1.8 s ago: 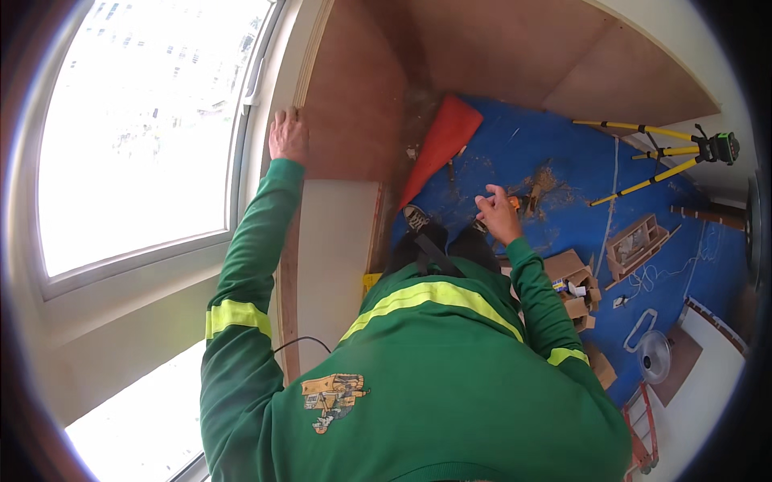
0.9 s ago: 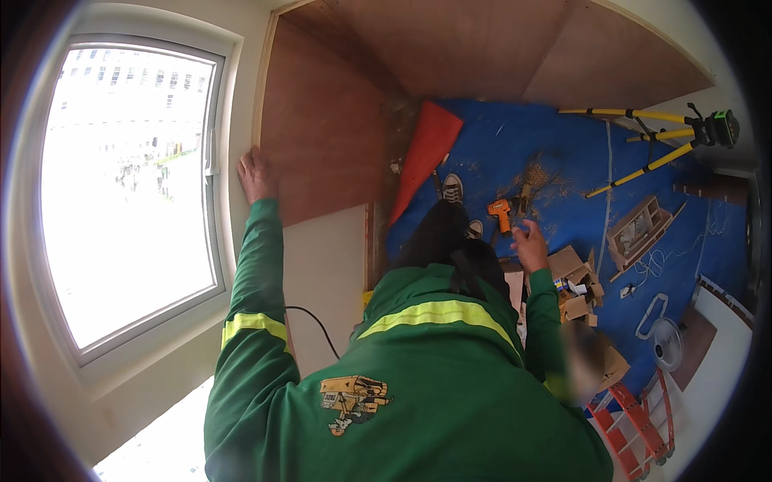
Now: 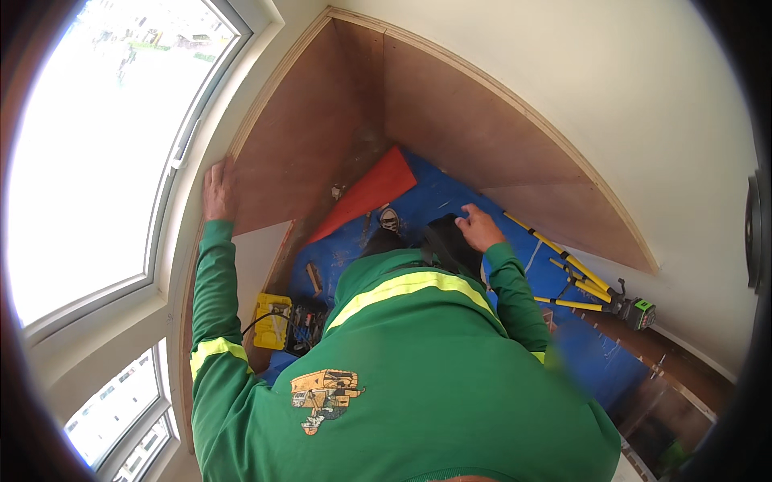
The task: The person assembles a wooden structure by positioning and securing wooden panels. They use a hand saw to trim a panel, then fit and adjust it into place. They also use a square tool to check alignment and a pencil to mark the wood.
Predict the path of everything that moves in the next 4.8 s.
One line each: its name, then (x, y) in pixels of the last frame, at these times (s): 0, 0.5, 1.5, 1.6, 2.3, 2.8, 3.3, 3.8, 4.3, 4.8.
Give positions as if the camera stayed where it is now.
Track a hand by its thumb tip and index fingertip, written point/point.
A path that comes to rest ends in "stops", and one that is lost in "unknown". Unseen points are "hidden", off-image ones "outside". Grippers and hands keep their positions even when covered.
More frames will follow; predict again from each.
plywood panel: (293, 151) (290, 152) (278, 147) (279, 149) (276, 152) (275, 152) (275, 146) (281, 149) (304, 130) (300, 141)
left hand: (230, 176)/(229, 155) (224, 182)/(222, 162) (217, 185)/(212, 176) (219, 179)/(212, 174) (226, 157)/(223, 152) (218, 150)/(217, 149) (224, 150)/(221, 146) (235, 156)/(231, 145) (269, 155)/(245, 130) (224, 245)/(202, 235)
right hand: (458, 220)/(466, 209) (472, 190)/(473, 181) (476, 199)/(476, 192) (479, 201)/(480, 195) (484, 221)/(485, 221) (480, 219)/(481, 222) (474, 208)/(472, 206) (470, 206)/(469, 200) (306, 133)/(278, 105) (293, 112)/(261, 97)

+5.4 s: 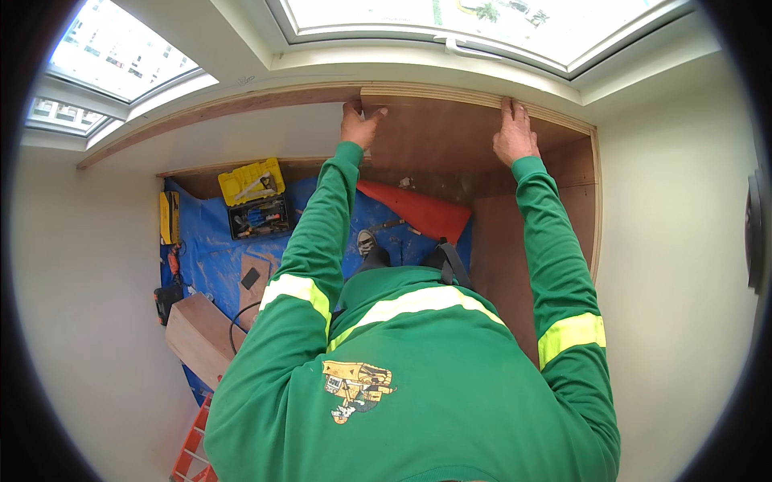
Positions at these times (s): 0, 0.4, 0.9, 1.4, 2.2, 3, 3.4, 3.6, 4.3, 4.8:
plywood panel: (452, 135) (453, 137) (445, 148) (459, 152) (459, 152) (459, 152) (459, 152) (459, 152) (459, 152) (474, 182)
wooden hand plane: hidden hidden hidden hidden (362, 318) (380, 313) (359, 326) (337, 311) (410, 211) (454, 219)
left hand: (386, 110)/(360, 104) (371, 198)/(354, 186) (342, 358)/(344, 362) (306, 294)/(307, 295) (375, 333)/(375, 333) (380, 314)/(379, 312) (362, 326)/(357, 328) (340, 317)/(336, 318) (404, 214)/(394, 215) (390, 170)/(394, 150)
right hand: (503, 133)/(508, 99) (478, 130)/(485, 92) (425, 129)/(427, 89) (421, 170)/(423, 129) (432, 236)/(416, 214) (415, 250)/(408, 229) (424, 249)/(421, 226) (449, 215)/(458, 193) (438, 228)/(421, 218) (447, 240)/(451, 236)

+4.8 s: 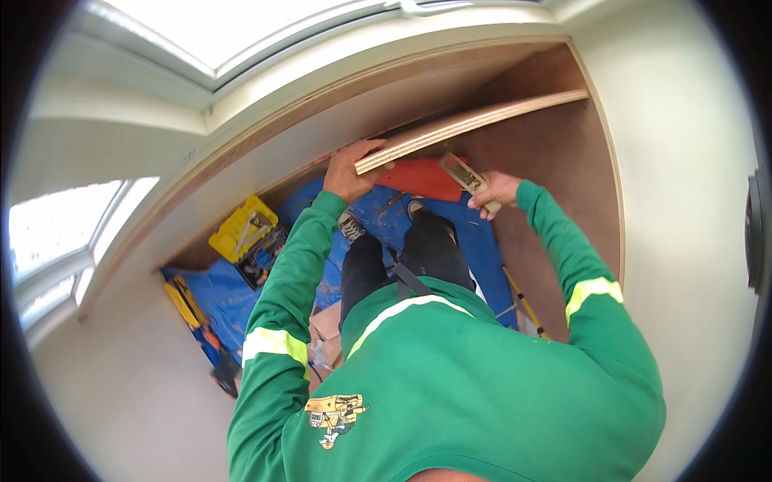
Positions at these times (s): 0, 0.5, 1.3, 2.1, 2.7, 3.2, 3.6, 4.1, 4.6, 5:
plywood panel: (464, 130) (457, 143) (460, 141) (483, 136) (464, 148) (453, 151) (456, 147) (452, 151) (442, 153) (449, 154)
wooden hand plane: (468, 181) (486, 260) (431, 266) (391, 263) (422, 262) (429, 239) (390, 250) (463, 200) (519, 149) (398, 238)
left hand: (388, 166)/(381, 142) (411, 213)/(407, 190) (402, 231)/(412, 180) (446, 232)/(452, 226) (457, 215)/(474, 212) (386, 176)/(389, 203) (410, 200)/(418, 210) (404, 197)/(415, 209) (398, 187)/(408, 201) (403, 219)/(411, 223)
right hand: (471, 206)/(472, 198) (477, 274)/(471, 262) (407, 272)/(432, 254) (396, 287)/(409, 268) (404, 286)/(429, 271) (401, 248)/(422, 251) (367, 252)/(386, 257) (436, 207)/(449, 219) (498, 151)/(508, 170) (378, 240)/(395, 244)

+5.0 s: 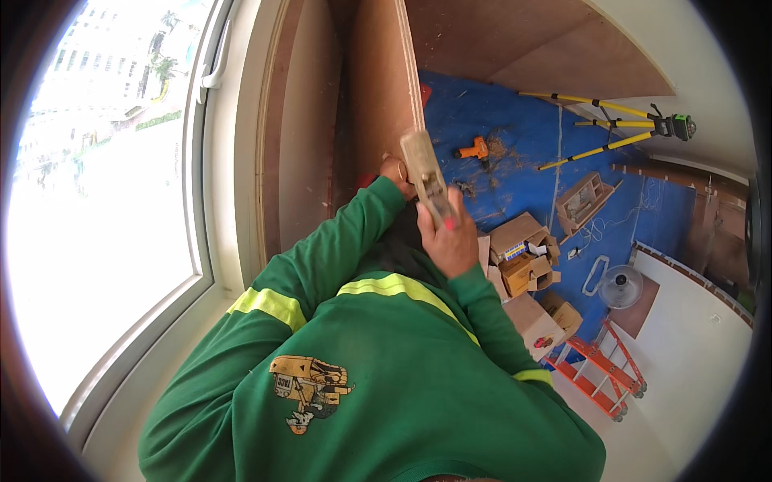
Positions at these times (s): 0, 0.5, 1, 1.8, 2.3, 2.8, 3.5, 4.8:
wooden hand plane: (428, 181) (430, 178) (418, 70) (431, 194) (416, 103) (408, 19) (409, 18) outside
left hand: (418, 161)/(426, 156) (403, 146)/(420, 146) (391, 148)/(413, 146) (386, 151)/(411, 154) (393, 146)/(410, 143) (386, 152)/(405, 149) (387, 151)/(409, 148) (389, 157)/(412, 157)
right hand: (418, 202)/(430, 188) (420, 196)/(433, 183) (413, 103)/(433, 102) (421, 205)/(430, 199) (414, 135)/(426, 128) (408, 45)/(422, 52) (406, 39)/(425, 46) (393, 15)/(415, 20)

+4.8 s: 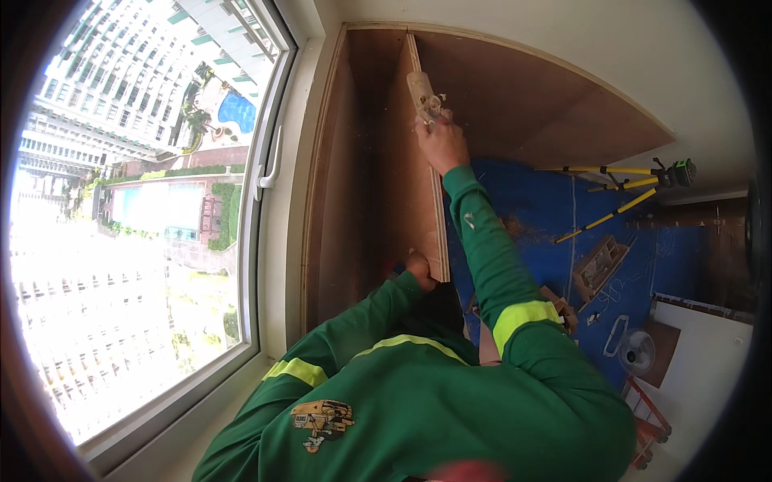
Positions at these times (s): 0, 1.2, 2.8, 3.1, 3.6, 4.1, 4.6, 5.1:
wooden hand plane: (426, 100) (428, 134) (445, 218) (451, 252) (450, 269) (450, 228) (433, 177) (424, 109)
right hand: (418, 120)/(436, 122) (423, 152)/(430, 147) (436, 241)/(446, 232) (441, 271)/(453, 264) (440, 287)/(449, 279) (442, 252)/(454, 246) (430, 202)/(449, 200) (421, 131)/(442, 130)

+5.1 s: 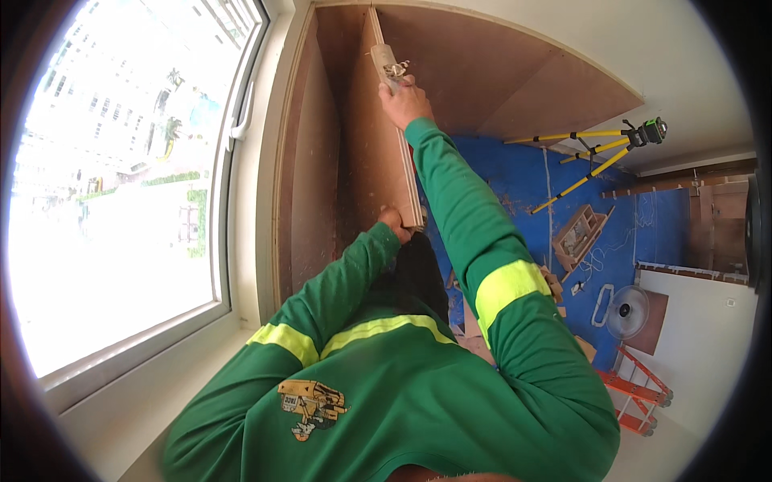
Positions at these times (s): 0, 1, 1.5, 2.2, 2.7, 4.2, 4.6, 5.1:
wooden hand plane: (388, 70) (389, 72) (417, 191) (398, 120) (416, 178) (391, 78) (414, 168) (404, 105)
right hand: (386, 89)/(406, 90) (385, 92)/(407, 93) (411, 205)/(424, 202) (397, 149)/(416, 148) (409, 197)/(423, 193) (389, 96)/(410, 95) (409, 183)/(418, 177) (396, 126)/(415, 125)

